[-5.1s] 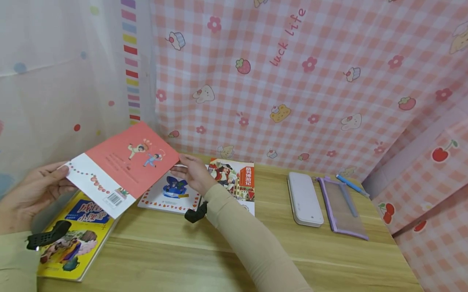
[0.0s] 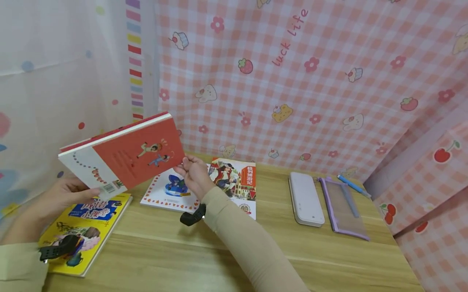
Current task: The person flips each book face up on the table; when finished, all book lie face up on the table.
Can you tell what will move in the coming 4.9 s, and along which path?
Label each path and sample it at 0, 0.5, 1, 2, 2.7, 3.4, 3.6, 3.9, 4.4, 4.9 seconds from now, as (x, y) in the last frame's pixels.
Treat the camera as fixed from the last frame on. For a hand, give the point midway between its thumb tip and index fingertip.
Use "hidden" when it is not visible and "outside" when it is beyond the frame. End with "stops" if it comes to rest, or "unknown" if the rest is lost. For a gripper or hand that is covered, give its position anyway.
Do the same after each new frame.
red book with white band: (126, 157) (128, 151) (125, 150) (128, 155) (137, 159) (137, 161) (139, 161) (139, 163) stops
left hand: (107, 184) (117, 189) (115, 186) (113, 188) (117, 190) (117, 191) (117, 191) (117, 190) (114, 188) (109, 189)
right hand: (183, 155) (184, 153) (182, 151) stops

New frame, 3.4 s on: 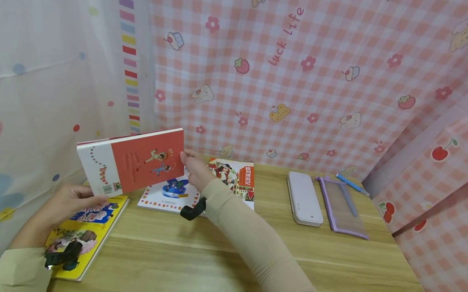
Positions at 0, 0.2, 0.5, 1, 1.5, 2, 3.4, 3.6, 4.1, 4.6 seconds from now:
red book with white band: (134, 163) (135, 163) (136, 165) (136, 165) (135, 168) (136, 180) stops
left hand: (114, 194) (114, 193) (114, 193) (110, 190) (106, 192) (100, 189) stops

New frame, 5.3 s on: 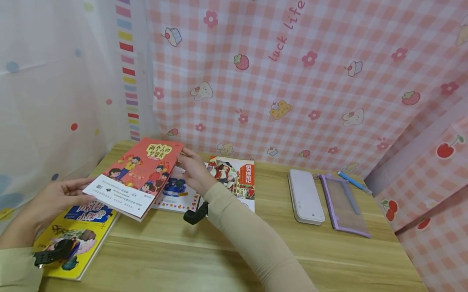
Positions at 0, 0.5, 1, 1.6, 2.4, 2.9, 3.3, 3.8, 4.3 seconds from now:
red book with white band: (136, 175) (135, 174) (134, 172) (134, 173) (133, 170) (134, 169) (135, 167) stops
right hand: (178, 148) (175, 149) (172, 152) (170, 156) (157, 165) (157, 171) (156, 172) (156, 176) (151, 179)

